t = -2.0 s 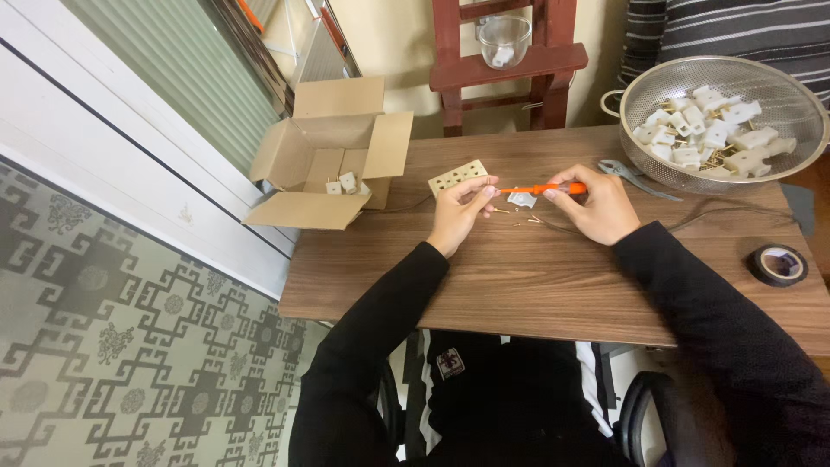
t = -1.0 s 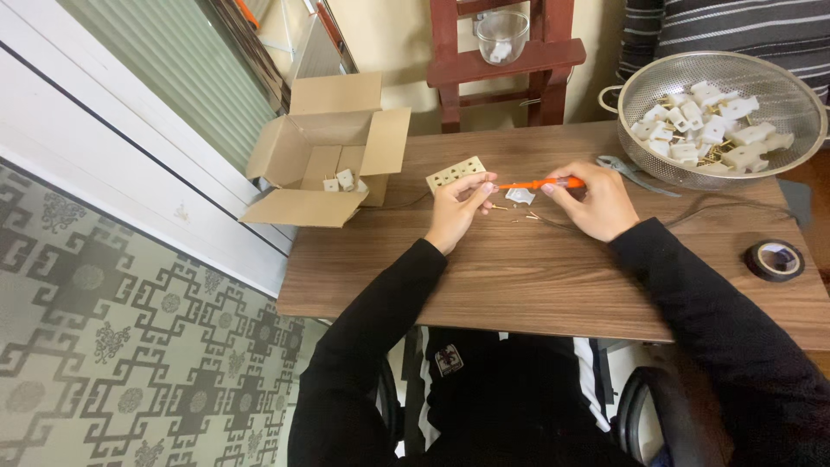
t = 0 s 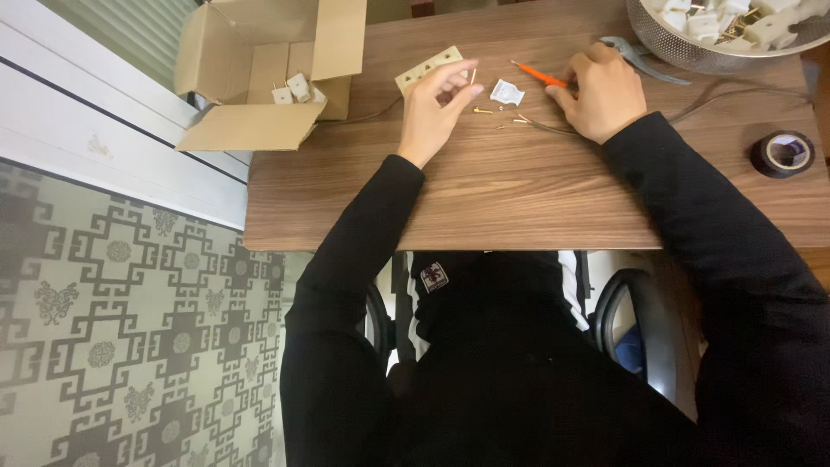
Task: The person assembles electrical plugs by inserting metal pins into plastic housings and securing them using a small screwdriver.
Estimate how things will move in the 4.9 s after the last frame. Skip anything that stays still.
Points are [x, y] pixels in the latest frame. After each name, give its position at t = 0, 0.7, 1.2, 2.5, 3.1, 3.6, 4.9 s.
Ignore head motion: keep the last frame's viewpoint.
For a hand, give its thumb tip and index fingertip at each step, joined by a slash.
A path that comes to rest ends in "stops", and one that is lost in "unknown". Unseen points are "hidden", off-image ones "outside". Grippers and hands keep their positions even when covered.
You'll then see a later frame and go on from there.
orange screwdriver: [547, 79] [556, 68] [566, 56] stops
white plug housing base half: [507, 93] [502, 95] [511, 97] [473, 152] stops
brass plug pin: [473, 77] [488, 66] hidden [430, 92] [429, 93] hidden hidden
left hand: [479, 88]/[477, 64] [486, 67]/[500, 48] [501, 88]/[509, 75] [452, 81]/[454, 58] [451, 79]/[453, 50] [459, 66]/[458, 48] [472, 86]/[483, 71]
right hand: [549, 89]/[575, 86] [512, 101]/[516, 88] [524, 101]/[528, 101] [482, 161]/[487, 154] [547, 61]/[540, 67] [504, 123]/[510, 123] [506, 132]/[509, 123]

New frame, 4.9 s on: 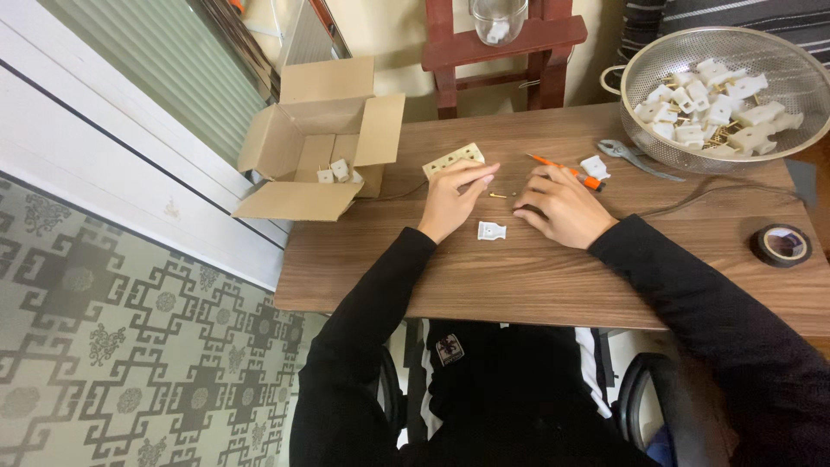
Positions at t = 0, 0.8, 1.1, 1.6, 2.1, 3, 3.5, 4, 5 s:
brass plug pin: hidden [507, 196] [512, 192] [518, 194] [519, 193] [523, 188] [518, 188] [499, 210] [482, 221]
left hand: [489, 176]/[498, 165] [509, 201]/[517, 170] [510, 197]/[515, 167] [510, 197]/[519, 193] [517, 197]/[520, 192] [517, 198]/[520, 190] [509, 191]/[516, 193] [496, 213]/[495, 211] [482, 224]/[480, 225]
right hand: [519, 215]/[522, 207] [515, 200]/[518, 200] [519, 194]/[523, 195] [524, 195]/[525, 191] [526, 193]/[526, 186] [529, 185]/[532, 182] [525, 185]/[527, 187] [500, 212]/[501, 208] [493, 244]/[493, 220]

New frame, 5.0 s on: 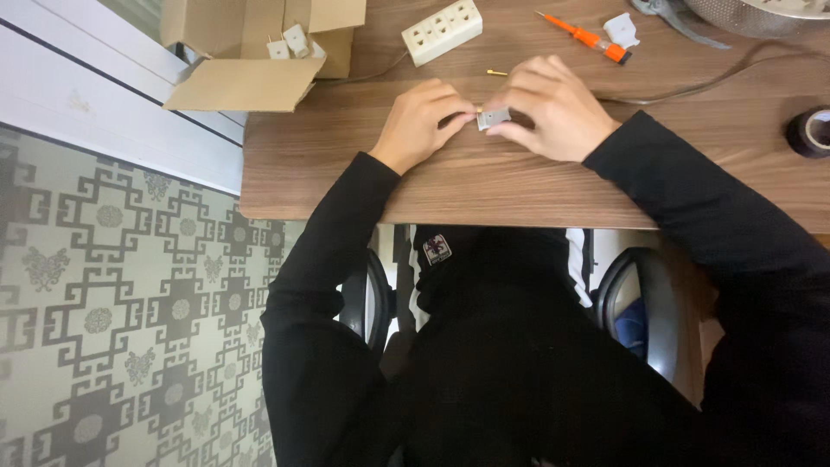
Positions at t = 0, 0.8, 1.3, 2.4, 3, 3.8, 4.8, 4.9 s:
white plug housing base half: [493, 118] [486, 114] [496, 107] [493, 93] stops
brass plug pin: [476, 109] [470, 112] [472, 107] hidden [470, 87] hidden hidden hidden
left hand: [476, 113]/[473, 114] [487, 128]/[477, 113] [488, 120]/[477, 108] [483, 108]/[473, 93] [481, 105]/[481, 83] [485, 90]/[486, 76] [480, 79]/[485, 71] [481, 79]/[485, 71]
right hand: [488, 139]/[489, 108] [487, 126]/[481, 105] [538, 52]/[523, 48] [503, 55]/[508, 53] [506, 71]/[501, 69] [493, 81]/[490, 73] [497, 78]/[496, 69] [497, 77]/[497, 69]

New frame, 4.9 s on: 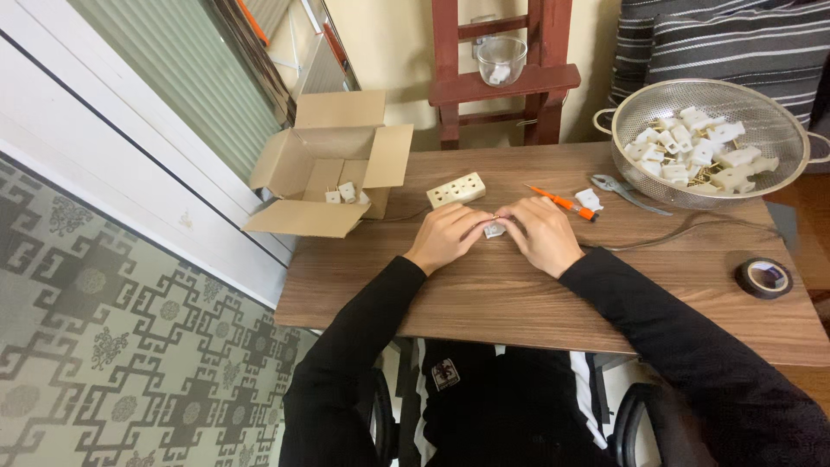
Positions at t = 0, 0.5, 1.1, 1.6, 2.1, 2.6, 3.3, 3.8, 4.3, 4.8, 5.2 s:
brass plug pin: [495, 218] [493, 219] [494, 220] [494, 221] [486, 236] [486, 236] [486, 236] hidden hidden hidden hidden
left hand: [488, 223]/[492, 218] [488, 225]/[490, 221] [495, 227]/[494, 223] [490, 227]/[492, 221] [482, 234]/[485, 230] [484, 238]/[478, 239] [488, 232]/[486, 233] [493, 230]/[485, 231] [495, 234]/[487, 234] stops
right hand: [500, 223]/[500, 218] [498, 222]/[496, 217] [502, 222]/[495, 221] [500, 225]/[498, 223] [499, 240]/[497, 227] [503, 241]/[502, 236] [497, 236]/[496, 228] [496, 239]/[497, 219] [594, 185]/[590, 183] [595, 196]/[604, 199] [591, 197]/[595, 196]

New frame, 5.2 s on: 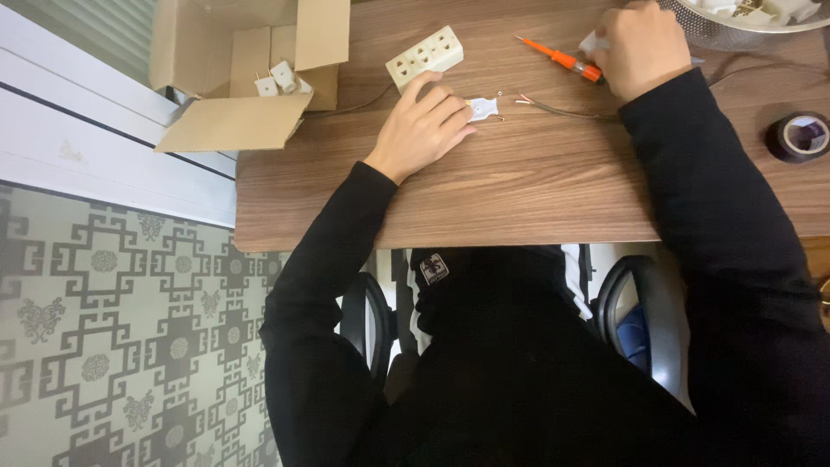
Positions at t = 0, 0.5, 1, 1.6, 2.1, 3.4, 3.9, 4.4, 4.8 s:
white plug housing base half: [481, 109] [479, 110] [480, 110] [472, 112] [478, 106] [470, 91] [475, 87] [447, 62] [457, 68]
white plug housing cover half: [593, 43] [488, 98] [480, 105] [471, 108] [477, 104] [468, 85] [472, 81] [446, 58] [455, 63]
brass plug pin: hidden [458, 103] [458, 102] [456, 104] [459, 99] [449, 77] [450, 72] [422, 58] hidden
brass plug pin: hidden [459, 117] [459, 115] hidden hidden hidden hidden [424, 72] hidden
left hand: [480, 122]/[466, 112] [474, 129]/[467, 76] [475, 122]/[477, 71] [472, 124]/[471, 92] [481, 111]/[474, 91] [468, 82]/[467, 60] [470, 81]/[467, 56] [444, 64]/[441, 43] [451, 73]/[448, 55]
right hand: [601, 43]/[607, 40] [492, 110]/[483, 92] [481, 117]/[475, 101] [485, 116]/[482, 115] [481, 107]/[492, 107] [482, 95]/[478, 89] [478, 95]/[479, 81] [509, 74]/[516, 70] [503, 90]/[508, 81]

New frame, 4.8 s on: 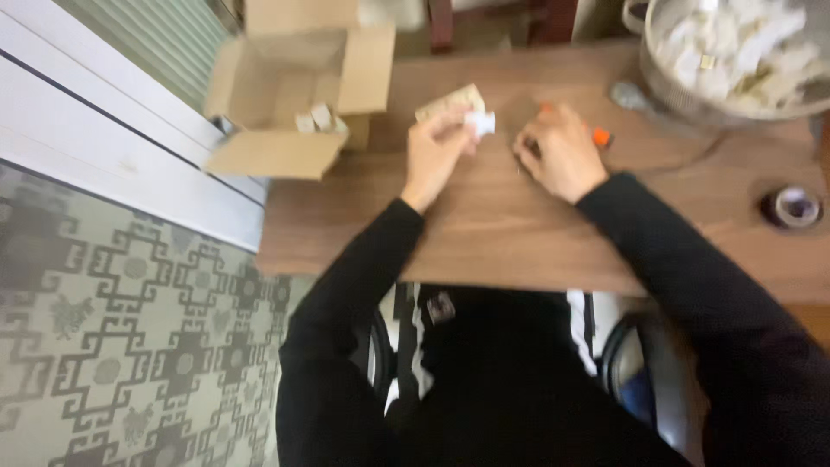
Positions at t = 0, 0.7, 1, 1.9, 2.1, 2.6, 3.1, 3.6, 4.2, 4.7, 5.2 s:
white plug housing base half: [480, 126] [484, 134] [489, 139] [503, 145] [505, 143] [504, 147] [503, 145] [503, 135] [511, 152] [503, 158] [484, 127]
white plug housing cover half: [480, 122] [484, 130] [490, 134] [503, 140] [505, 139] [504, 143] [503, 141] [505, 131] [511, 149] [503, 155] [485, 122]
brass plug pin: hidden hidden hidden [481, 137] [481, 137] [484, 137] [485, 134] [494, 116] hidden hidden hidden
left hand: [474, 130]/[472, 114] [480, 133]/[475, 112] [486, 138]/[481, 117] [501, 148]/[497, 122] [501, 149]/[500, 122] [498, 144]/[501, 122] [497, 147]/[495, 119] [498, 132]/[492, 103] [510, 160]/[513, 141] [506, 165]/[501, 155] [485, 127]/[480, 123]
right hand: [519, 148]/[523, 140] [519, 154]/[524, 147] [511, 143]/[512, 140] [506, 151]/[510, 141] [505, 149]/[509, 135] [505, 151]/[506, 141] [510, 152]/[508, 133] [502, 140]/[506, 123] [514, 133]/[505, 135] [511, 142]/[511, 127] [522, 182]/[528, 168]

